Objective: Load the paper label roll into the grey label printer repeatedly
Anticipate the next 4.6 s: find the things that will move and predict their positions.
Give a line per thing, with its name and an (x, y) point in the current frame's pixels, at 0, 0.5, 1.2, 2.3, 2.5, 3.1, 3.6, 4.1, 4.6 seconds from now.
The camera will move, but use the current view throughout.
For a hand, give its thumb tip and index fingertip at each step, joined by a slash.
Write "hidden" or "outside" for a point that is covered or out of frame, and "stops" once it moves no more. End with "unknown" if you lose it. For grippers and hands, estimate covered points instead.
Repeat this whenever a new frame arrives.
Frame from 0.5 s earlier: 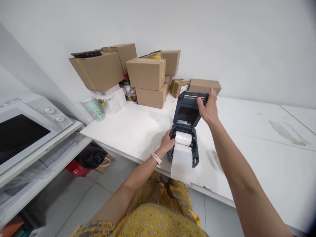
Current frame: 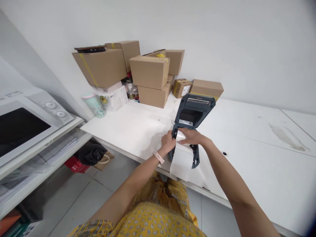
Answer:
wide white label roll: (183, 137) (183, 136) (208, 139) stops
narrow white label roll: (224, 155) hidden hidden (182, 143) stops
right hand: (180, 142)/(178, 129) (185, 143)/(179, 126) (203, 140)/(208, 129) (179, 138)/(179, 134) unknown

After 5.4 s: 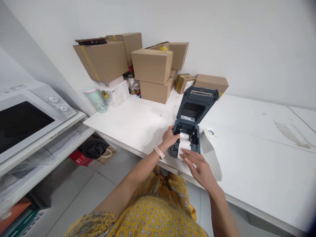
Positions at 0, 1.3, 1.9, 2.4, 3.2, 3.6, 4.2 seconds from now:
grey label printer: (189, 125) (188, 128) (189, 135) stops
left hand: (178, 135)/(176, 127) (183, 151)/(173, 135) (182, 155)/(165, 135) (180, 143)/(170, 132) (187, 159)/(185, 167) (181, 159)/(180, 169) (176, 145)/(172, 135)
right hand: (186, 159)/(180, 156) (211, 132)/(210, 122) (204, 141)/(202, 130) (199, 158)/(192, 147) (202, 154)/(192, 148) (196, 145)/(188, 141) (192, 151)/(189, 142)

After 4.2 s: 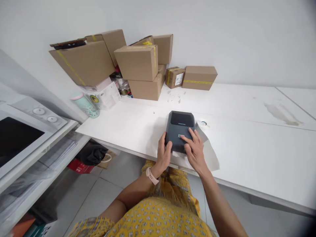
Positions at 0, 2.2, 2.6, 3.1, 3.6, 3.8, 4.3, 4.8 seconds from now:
grey label printer: (180, 131) (182, 122) (182, 122) (181, 123) (181, 122) (181, 122) (183, 119) (182, 118)
wide white label roll: (203, 126) (203, 126) (203, 126) (203, 126) (225, 127) (238, 127) (179, 127) (178, 128)
left hand: (169, 142)/(166, 132) (169, 130)/(168, 118) (168, 130)/(168, 118) (168, 131)/(167, 118) (168, 131)/(167, 118) (168, 131)/(167, 118) (168, 130)/(166, 119) (169, 129)/(165, 119)
right hand: (186, 145)/(182, 136) (218, 143)/(223, 137) (211, 132)/(215, 122) (200, 127)/(207, 121) unknown

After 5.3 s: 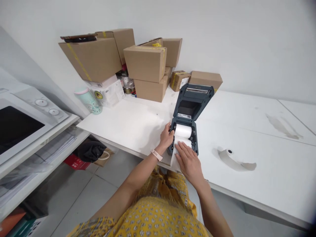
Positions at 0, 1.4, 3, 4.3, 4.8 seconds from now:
grey label printer: (187, 124) (184, 136) (185, 130) (184, 135) (185, 136)
left hand: (174, 131)/(171, 123) (181, 160)/(167, 140) (179, 133)/(180, 128) (165, 148)/(167, 145) (171, 144)/(169, 135)
right hand: (177, 155)/(175, 145) (197, 148)/(192, 139) unknown

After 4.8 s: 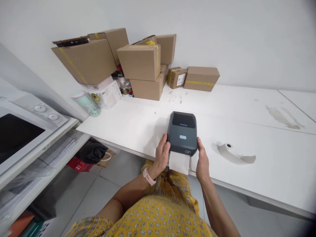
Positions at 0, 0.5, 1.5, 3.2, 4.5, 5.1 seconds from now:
grey label printer: (182, 133) (183, 128) (184, 120) stops
wide white label roll: hidden (180, 129) (180, 128) (204, 121) stops
narrow white label roll: (228, 147) (228, 147) (228, 147) hidden (180, 134) (178, 132)
left hand: (168, 142)/(167, 133) (168, 119)/(165, 110) (169, 130)/(169, 130) stops
right hand: (200, 150)/(199, 139) (210, 113)/(211, 100) (178, 133)/(175, 121) unknown

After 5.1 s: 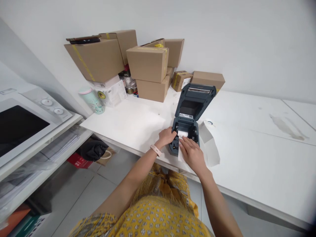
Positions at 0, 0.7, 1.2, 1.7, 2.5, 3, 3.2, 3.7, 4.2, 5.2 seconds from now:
grey label printer: (188, 122) (189, 122) (188, 121) (189, 122) (188, 126) (187, 135) stops
left hand: (174, 133)/(174, 131) (175, 132)/(174, 132) (177, 132)/(174, 132) (178, 132)/(173, 130) (183, 155)/(169, 136) (183, 157)/(167, 139) (181, 151)/(166, 135) (181, 142)/(173, 132) unknown
right hand: (181, 145)/(178, 139) (180, 150)/(178, 142) (180, 150)/(178, 143) (179, 153)/(178, 145) (220, 80)/(210, 82) (198, 151)/(195, 141) (199, 152)/(193, 144) (197, 147)/(199, 137) (196, 145)/(203, 136) (191, 146)/(186, 140)

